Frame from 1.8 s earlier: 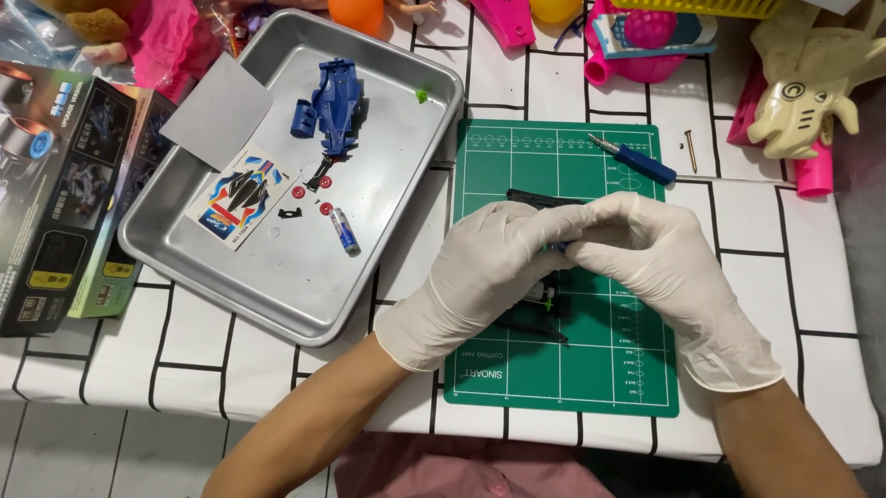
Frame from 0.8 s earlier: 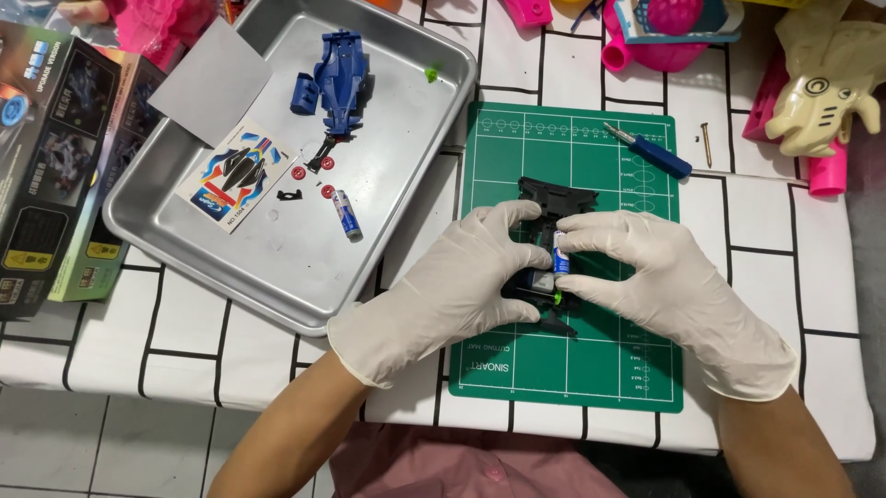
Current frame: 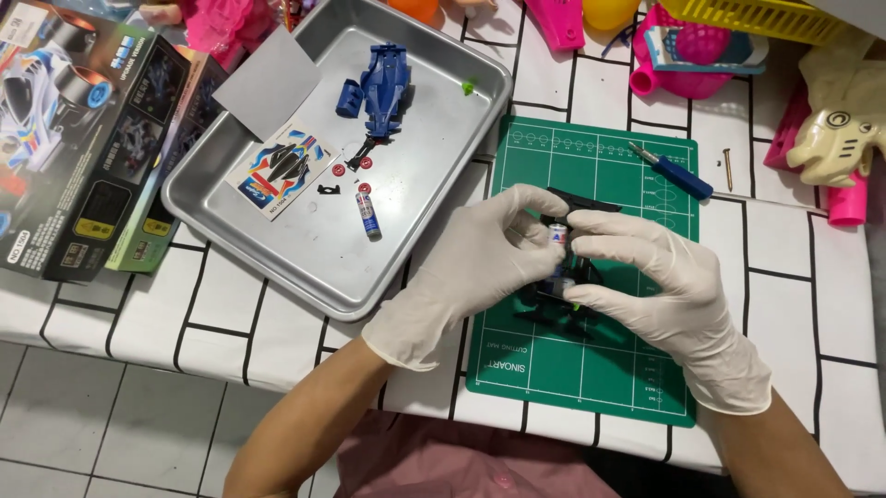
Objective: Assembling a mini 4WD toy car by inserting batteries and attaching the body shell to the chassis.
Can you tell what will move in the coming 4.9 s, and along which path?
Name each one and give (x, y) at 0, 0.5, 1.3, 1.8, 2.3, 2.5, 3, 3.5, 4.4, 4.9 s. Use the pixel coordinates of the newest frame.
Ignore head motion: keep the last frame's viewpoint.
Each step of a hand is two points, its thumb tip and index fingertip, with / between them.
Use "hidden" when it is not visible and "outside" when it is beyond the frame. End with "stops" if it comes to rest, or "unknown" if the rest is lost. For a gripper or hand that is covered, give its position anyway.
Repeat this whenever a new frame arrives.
blue and white AA battery: (556, 249) (400, 231) stops
black plastic battery clip: (361, 154) (361, 154) (350, 150) (441, 167) (592, 239) (587, 235) (567, 243) stops
left hand: (554, 251)/(566, 218) (402, 208)/(393, 197) (342, 154)/(344, 161) (415, 171)/(427, 172) (574, 231)/(579, 241) (547, 221)/(563, 208) (536, 264)/(568, 213) (540, 260)/(563, 234) (564, 233)/(554, 207) (563, 238)/(554, 204)
right hand: (561, 293)/(580, 247) (625, 238)/(637, 218) (626, 231)/(635, 211) (617, 240)/(628, 228) (607, 256)/(616, 241) (608, 247)/(607, 240) (587, 252)/(580, 251) (588, 255)/(581, 247) (591, 261)/(583, 251) (597, 257)/(581, 254)

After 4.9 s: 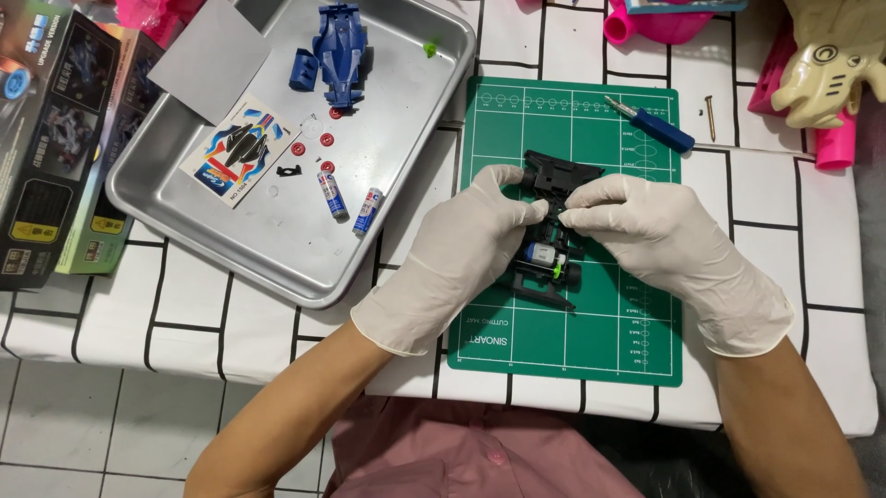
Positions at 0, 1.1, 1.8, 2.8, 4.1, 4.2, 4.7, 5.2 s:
left hand: (542, 207)/(532, 172) (515, 218)/(521, 212) (526, 216)/(541, 197) (525, 201)/(525, 148) (504, 201)/(518, 177) (505, 201)/(520, 178) (527, 190)/(520, 97) (347, 81)/outside
right hand: (578, 224)/(562, 222) (570, 230)/(560, 217) (570, 227)/(556, 214) (607, 206)/(610, 162) (581, 204)/(579, 178) (581, 204)/(580, 178) (596, 196)/(595, 153) (588, 216)/(696, 73)

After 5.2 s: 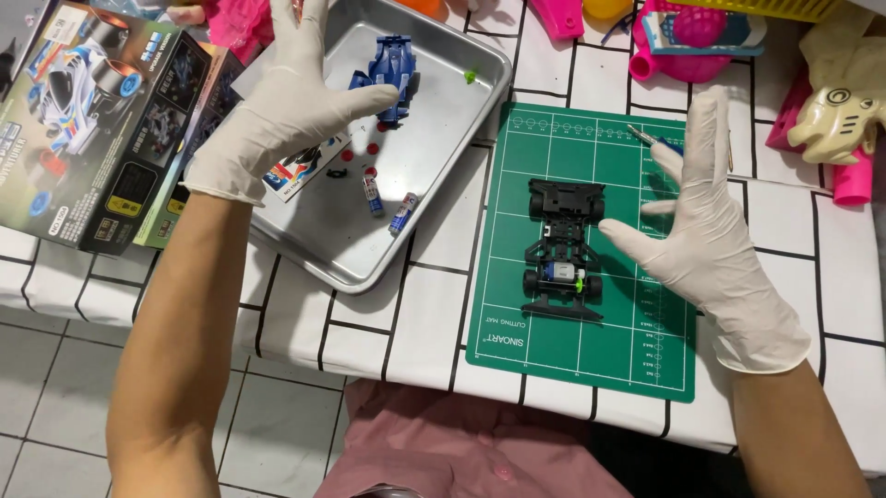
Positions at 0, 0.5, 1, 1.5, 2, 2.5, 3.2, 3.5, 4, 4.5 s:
blue car body shell: (392, 76) (392, 76) (389, 79) (388, 81) (412, 46) (560, 172) (603, 202) (590, 232) (567, 238) (565, 243)
left hand: (396, 94)/outside (369, 107)/(388, 54) (364, 104)/(392, 95) (367, 97)/(391, 90) (400, 41)/(407, 44) (547, 156)/(550, 128) (569, 183)/(577, 153) (565, 285)/(544, 141) (561, 296)/(553, 161) (552, 319)/(555, 168)
right hand: (605, 226)/(704, 97) (632, 196)/(677, 113) (638, 196)/(661, 131) (637, 198)/(658, 132) (639, 193)/(662, 129) (569, 296)/(643, 150) (592, 273)/(633, 155) (605, 295)/(587, 206) (564, 304)/(570, 214) (563, 306)/(566, 211)

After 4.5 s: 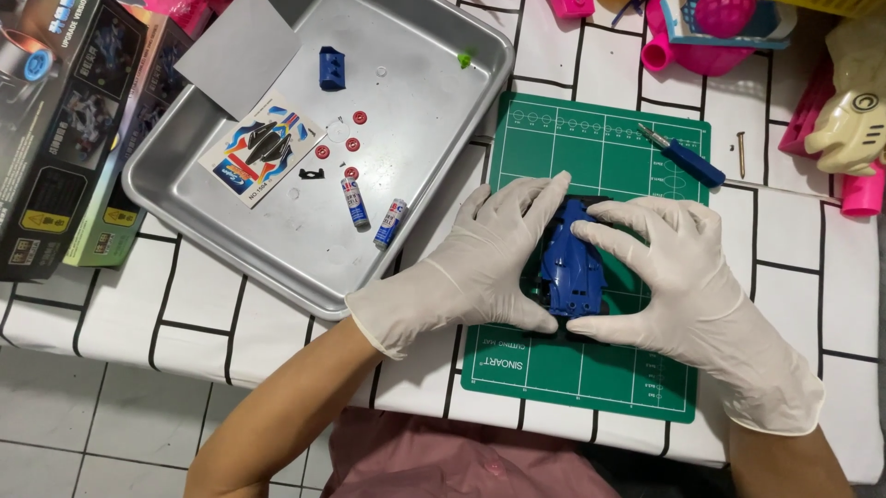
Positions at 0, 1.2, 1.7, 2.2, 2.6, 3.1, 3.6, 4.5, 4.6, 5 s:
blue car body shell: (573, 260) (571, 258) (572, 263) (573, 264) (573, 270) (574, 274) (571, 274) (574, 271) (575, 273) (594, 285)
small black body latch: (312, 173) (312, 173) (312, 173) (312, 173) (312, 173) (312, 173) (312, 173) (349, 172) (422, 214) (601, 298)
left hand: (555, 338)/(564, 175) (564, 316)/(560, 170) (566, 323)/(558, 167) (566, 321)/(560, 169) (564, 326)/(568, 176) (567, 329)/(570, 183) (534, 280)/(554, 182) (340, 182)/(349, 165) (416, 220)/(420, 211) (585, 297)/(611, 245)
right hand: (569, 329)/(577, 227) (583, 320)/(578, 235) (584, 326)/(574, 239) (585, 327)/(579, 239) (580, 332)/(579, 246) (583, 333)/(580, 246) (581, 337)/(578, 245) (587, 333)/(578, 243) (591, 324)/(588, 238) (607, 303)/(627, 291)

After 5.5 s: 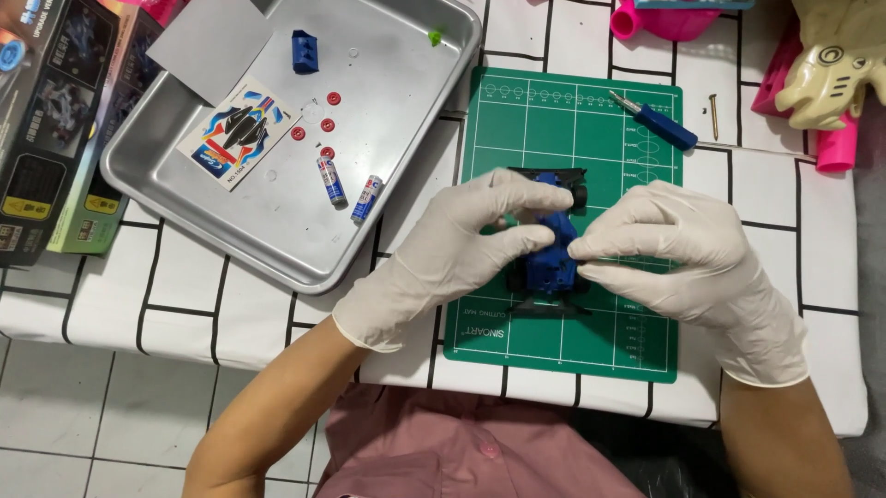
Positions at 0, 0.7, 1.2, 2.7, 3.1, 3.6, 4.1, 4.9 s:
small black body latch: (576, 260) (541, 299) (535, 301) (539, 300) (542, 300) stops
left hand: (549, 240)/(567, 200) (531, 332)/(572, 215) (531, 329)/(570, 216) (528, 325)/(570, 216) (537, 309)/(571, 217) (541, 308)/(570, 214) (543, 312)/(571, 216) (319, 46)/(318, 18)
right hand: (575, 262)/(578, 252) (546, 295)/(551, 285) (566, 269)/(572, 298) (584, 281)/(547, 285) (580, 280)/(552, 289) (570, 281)/(553, 289) (565, 288)/(557, 288) (610, 247)/(609, 234)

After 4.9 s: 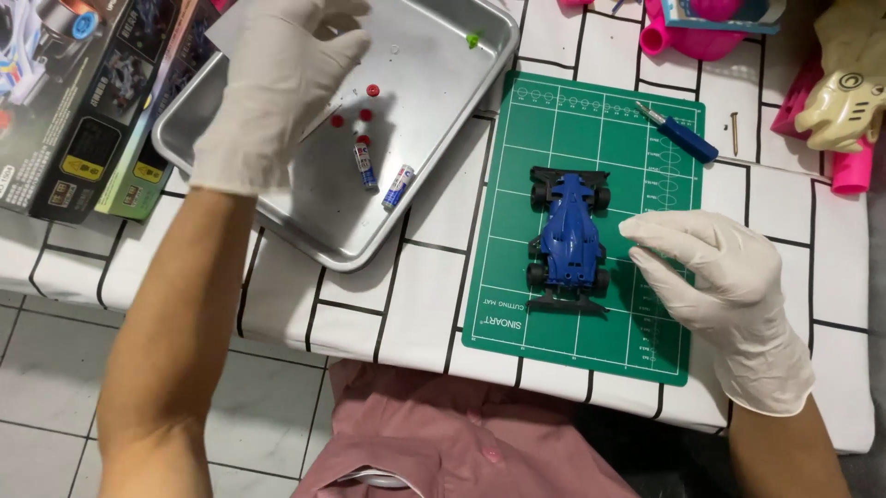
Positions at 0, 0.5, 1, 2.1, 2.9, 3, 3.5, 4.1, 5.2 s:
black toy car chassis: (568, 242) (568, 242) (568, 242) (568, 242) (568, 242) (575, 234) (574, 227) (575, 221) (572, 215)
blue car body shell: (569, 234) (569, 234) (569, 234) (569, 234) (569, 234) (575, 223) (573, 218) (574, 212) (574, 205)
blue rear spoiler: (347, 43) (345, 42) (567, 144) (578, 268) (580, 267) (580, 267) (580, 261) (580, 256) (578, 251)
left hand: (371, 36)/(372, 10) (336, 57)/(356, 7) (544, 148)/(569, 128) (559, 283)/(574, 260) (570, 269)/(574, 264) (573, 267)/(572, 266) (567, 252)/(566, 257) (569, 259)/(570, 248) (571, 247)/(566, 247)
right hand: (631, 243)/(632, 229) (635, 223)/(627, 212) (626, 216)/(652, 204) (603, 275)/(597, 272) (598, 286)/(592, 270) (592, 291)/(590, 264) (599, 266)/(582, 259) (611, 253)/(587, 256) (585, 263)/(583, 254)

